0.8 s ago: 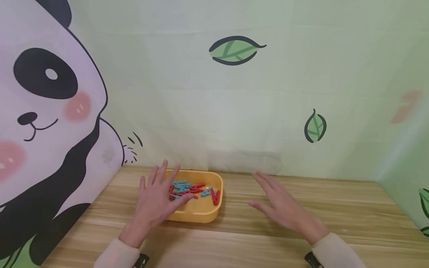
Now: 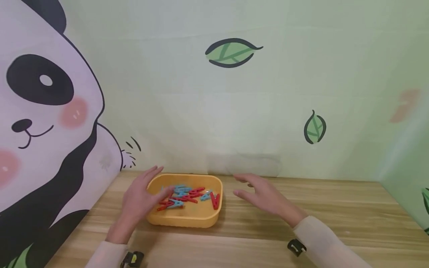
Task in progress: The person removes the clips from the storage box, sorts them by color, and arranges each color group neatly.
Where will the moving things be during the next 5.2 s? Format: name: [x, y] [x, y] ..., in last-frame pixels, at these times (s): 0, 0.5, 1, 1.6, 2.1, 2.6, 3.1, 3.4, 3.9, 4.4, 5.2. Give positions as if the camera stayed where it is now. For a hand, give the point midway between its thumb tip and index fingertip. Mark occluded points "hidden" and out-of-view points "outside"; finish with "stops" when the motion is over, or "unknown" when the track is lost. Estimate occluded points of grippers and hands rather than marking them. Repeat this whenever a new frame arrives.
red clothespin: [215, 201] [215, 201] [215, 201] [215, 201] [215, 201] [214, 202] [211, 201] [208, 203] [207, 203] [204, 203] [202, 191]
left hand: [169, 174] [155, 179] [150, 184] stops
right hand: [230, 180] [225, 180] [217, 182] [208, 186] [205, 192] [205, 196] [203, 195] [201, 195] [204, 201] [201, 199] [199, 185]

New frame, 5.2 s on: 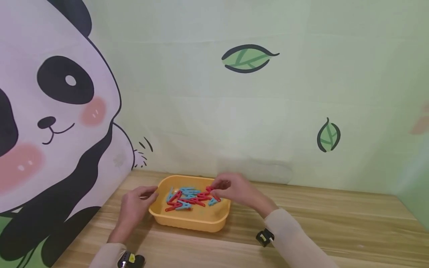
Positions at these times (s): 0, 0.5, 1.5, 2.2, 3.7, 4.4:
red clothespin: [213, 194] [233, 185] [254, 186] [253, 194] [254, 199] [255, 199]
right hand: [209, 188] [227, 178] [249, 179] [248, 187] [249, 192] [240, 176]

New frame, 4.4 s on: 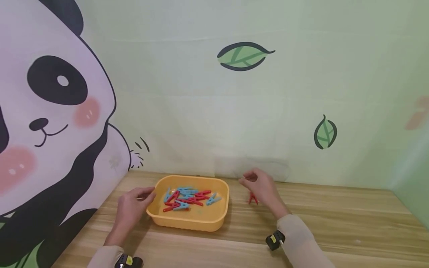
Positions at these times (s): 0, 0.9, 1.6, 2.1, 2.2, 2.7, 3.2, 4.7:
red clothespin: [196, 203] [196, 203] [196, 203] [196, 203] [196, 203] [195, 203] [197, 196] [259, 187]
right hand: [238, 175] [210, 179] [196, 189] [193, 196] [193, 197] [194, 199] [193, 191] [253, 181]

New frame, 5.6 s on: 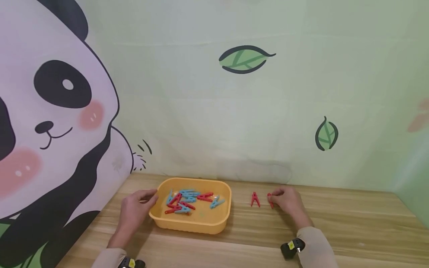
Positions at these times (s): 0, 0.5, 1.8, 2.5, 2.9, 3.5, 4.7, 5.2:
red clothespin: [188, 205] [188, 205] [188, 205] [188, 205] [188, 205] [183, 204] [185, 205] [191, 189]
right hand: [264, 193] [265, 195] [233, 182] [195, 198] [186, 203] [178, 203] [187, 199] [191, 187]

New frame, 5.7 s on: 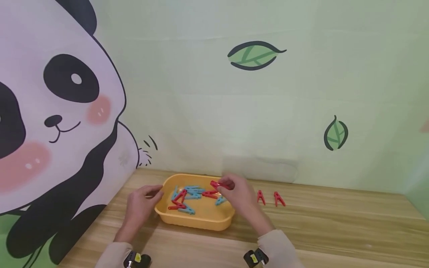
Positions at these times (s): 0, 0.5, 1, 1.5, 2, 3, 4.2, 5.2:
red clothespin: [217, 185] [247, 188] [269, 190] [283, 195] [289, 197] [295, 200] [297, 200] [298, 201]
right hand: [215, 182] [241, 184] [263, 188] [276, 190] [282, 191] [289, 196] [291, 196] [251, 179]

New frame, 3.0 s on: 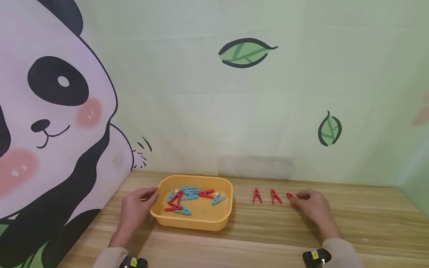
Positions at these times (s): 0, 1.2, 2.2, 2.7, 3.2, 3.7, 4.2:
right hand: [286, 193] [287, 193] [246, 178] [213, 181] [202, 186] [199, 187] [202, 190]

